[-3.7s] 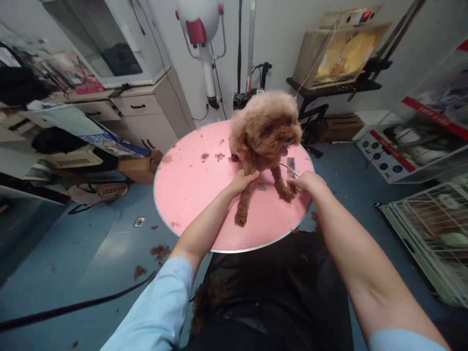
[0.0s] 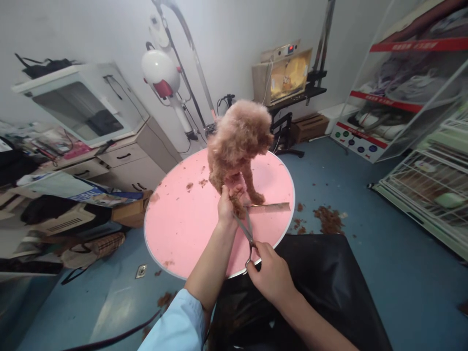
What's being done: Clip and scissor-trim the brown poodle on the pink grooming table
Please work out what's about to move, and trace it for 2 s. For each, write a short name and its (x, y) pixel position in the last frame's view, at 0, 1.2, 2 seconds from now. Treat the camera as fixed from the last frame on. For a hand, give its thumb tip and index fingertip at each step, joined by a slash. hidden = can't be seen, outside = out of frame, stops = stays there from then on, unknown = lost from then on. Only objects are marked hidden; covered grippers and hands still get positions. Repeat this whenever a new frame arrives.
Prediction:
left hand: (225, 185)/(234, 193) (222, 185)/(228, 197) (219, 186)/(224, 199)
right hand: (256, 260)/(251, 246) (251, 256)/(245, 244) (248, 262)/(241, 249)

